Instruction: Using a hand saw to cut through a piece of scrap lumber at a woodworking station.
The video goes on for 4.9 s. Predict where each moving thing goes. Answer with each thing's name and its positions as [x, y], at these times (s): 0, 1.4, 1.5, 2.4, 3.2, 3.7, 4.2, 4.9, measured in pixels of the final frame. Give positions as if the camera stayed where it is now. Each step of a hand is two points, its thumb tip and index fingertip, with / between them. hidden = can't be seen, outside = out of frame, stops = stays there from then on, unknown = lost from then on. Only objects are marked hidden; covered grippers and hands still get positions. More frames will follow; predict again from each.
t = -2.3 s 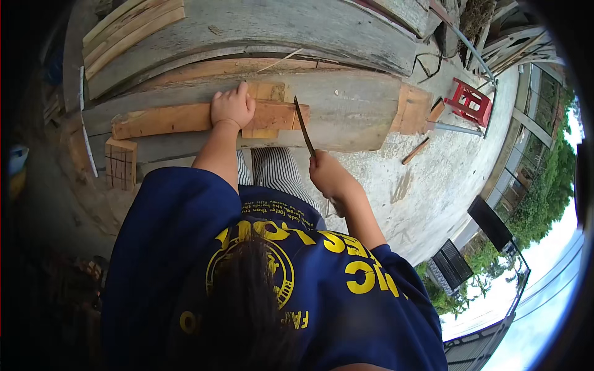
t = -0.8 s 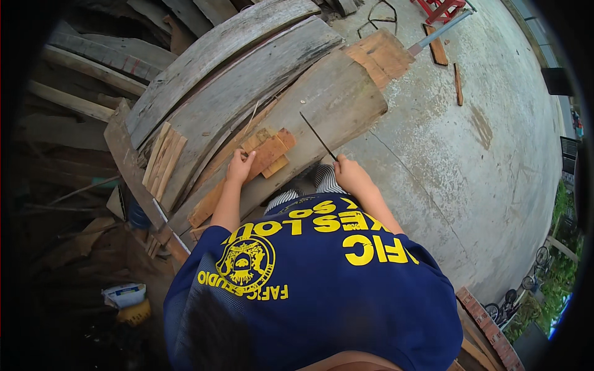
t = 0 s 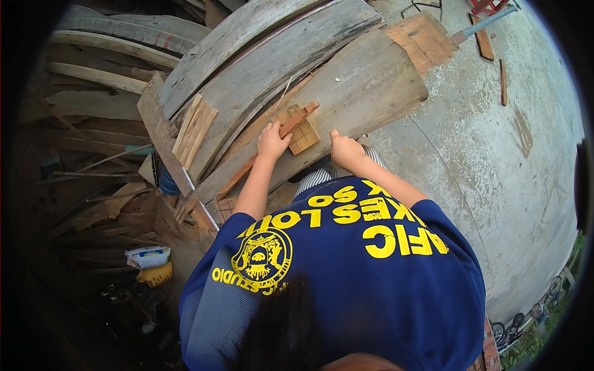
hand saw blade with white wrapped handle: hidden [313, 114] [314, 120] [320, 123] [318, 121] [333, 95] [325, 135] [343, 113]
left hand: [289, 134]/[278, 126] [300, 127]/[292, 119] [301, 131]/[294, 123] [306, 134]/[301, 128] [304, 135]/[301, 129] [302, 132]/[301, 130] [318, 143]/[304, 133] [321, 144]/[320, 128]
right hand: [339, 147]/[339, 141] [332, 130]/[333, 128] [334, 136]/[336, 136] [343, 145]/[343, 141] [337, 146]/[339, 143] [348, 123]/[350, 119] [344, 140]/[352, 142] [361, 128]/[368, 131]

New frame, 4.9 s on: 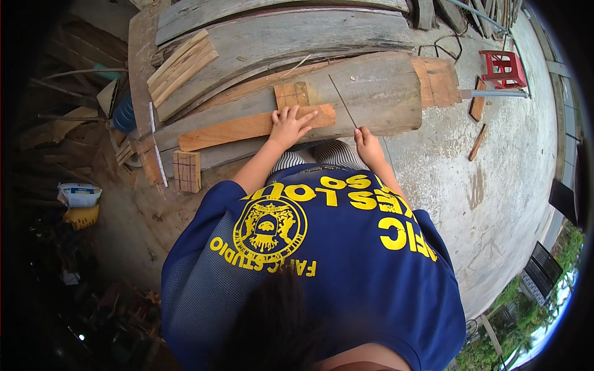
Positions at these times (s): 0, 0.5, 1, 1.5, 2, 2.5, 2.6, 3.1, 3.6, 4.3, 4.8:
hand saw blade with white wrapped handle: [348, 110] [354, 117] [354, 116] [356, 111] [354, 88] [360, 99] stops
square wooden block: [291, 98] [291, 98] [291, 98] [291, 98] [291, 98] [291, 98] [292, 97] [311, 98] [341, 122] [319, 125] [318, 119]
left hand: [310, 129]/[315, 114] [309, 128]/[313, 114] [299, 132]/[303, 105] [296, 131]/[299, 103] [279, 136]/[280, 111] [271, 134]/[272, 106] [272, 137]/[274, 109] [274, 135]/[277, 108] [293, 128]/[289, 109] [291, 128]/[288, 114] [291, 130]/[287, 115]
right hand: [356, 131]/[359, 136] [361, 137]/[364, 142] [360, 136]/[363, 142] [356, 131]/[361, 134] [347, 115]/[358, 102] [283, 129]/[285, 103] [282, 122]/[287, 98] [308, 119]/[318, 95] [341, 156]/[367, 126] [323, 164]/[342, 134] [320, 156]/[341, 126]

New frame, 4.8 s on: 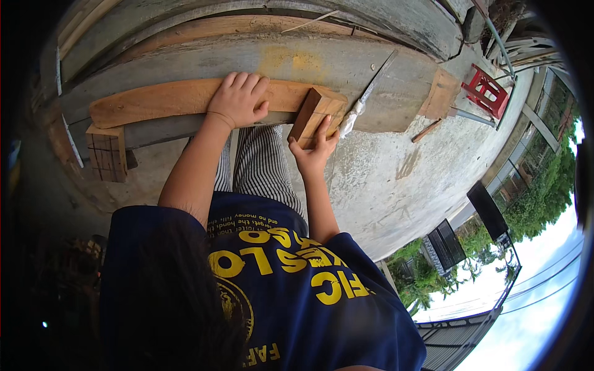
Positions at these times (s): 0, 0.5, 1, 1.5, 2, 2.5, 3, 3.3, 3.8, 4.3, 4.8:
long orange wooden plank: [204, 96] [203, 95] [205, 96] [207, 94] [206, 90] [207, 79] [221, 89] [218, 86] [217, 77] [217, 58] [220, 55]
square wooden block: [318, 118] [318, 119] [320, 105] [336, 117] [360, 195] [330, 201] [299, 113] [297, 111] [291, 77] stops
left hand: [264, 102]/[264, 79] [262, 101]/[262, 78] [261, 102]/[261, 78] [263, 101]/[263, 77] [261, 95]/[259, 71] [255, 95]/[266, 59] [250, 110]/[267, 69] [249, 105]/[265, 71] [254, 71]/[255, 56] [264, 54]/[244, 38] [270, 26]/[253, 23]
right hand: [291, 140]/[330, 115] [290, 141]/[333, 120] [288, 127]/[326, 102] [308, 140]/[343, 117] [376, 204]/[343, 158] [343, 199]/[324, 167] [310, 105]/[291, 88] [313, 110]/[303, 100] [304, 98]/[285, 88] [324, 113]/[322, 101] [335, 119]/[337, 113]

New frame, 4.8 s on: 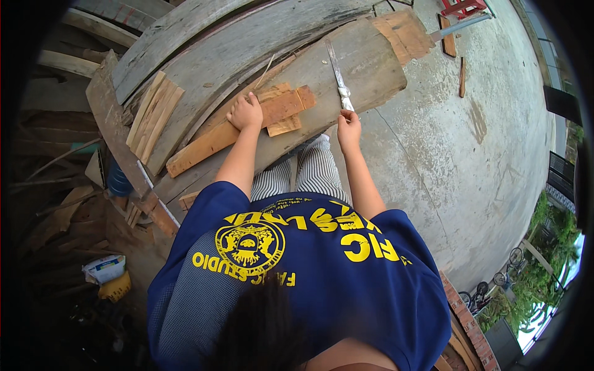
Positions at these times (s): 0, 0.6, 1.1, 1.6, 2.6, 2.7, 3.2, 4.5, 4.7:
hand saw blade with white wrapped handle: [340, 81] [315, 91] [302, 104] [297, 95] [297, 98] [309, 116] [309, 114] [300, 103] [309, 113]
left hand: [252, 94]/[245, 100] [250, 105]/[251, 110] [253, 106]/[255, 110] stops
right hand: [340, 116]/[342, 112] [322, 125]/[327, 117] [314, 140]/[319, 134] [309, 123]/[315, 123] [313, 130]/[317, 129] [327, 148]/[330, 146] [327, 147]/[330, 145] [317, 132]/[322, 133] [327, 144]/[332, 147]

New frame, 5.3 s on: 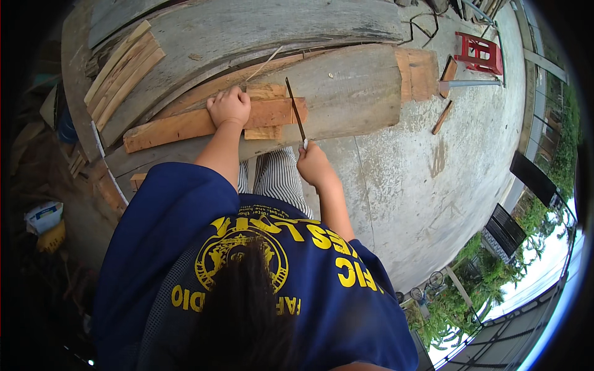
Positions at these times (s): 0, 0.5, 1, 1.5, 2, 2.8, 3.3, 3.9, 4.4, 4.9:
hand saw blade with white wrapped handle: [299, 119] [299, 112] [305, 126] [307, 141] [314, 130] [309, 122] [311, 121] [317, 130] [308, 121] [310, 127]
right hand: [303, 155]/[308, 158] [306, 146]/[310, 149] [313, 157]/[321, 164] [308, 175]/[317, 178] [325, 151]/[330, 164] [316, 139]/[328, 150] [320, 145]/[329, 159] [324, 151]/[334, 168] [315, 145]/[323, 162] [320, 151]/[328, 168]

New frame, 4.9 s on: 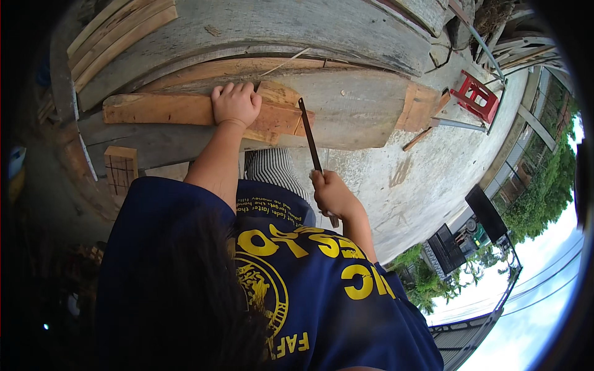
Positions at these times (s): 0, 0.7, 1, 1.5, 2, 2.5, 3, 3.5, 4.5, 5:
right hand: [316, 173]/[318, 190] [320, 168]/[323, 166] [319, 177]/[323, 152] [323, 165]/[322, 142] [324, 162]/[322, 141] [324, 167]/[323, 143] [322, 168]/[323, 144] [323, 163]/[324, 142] stops

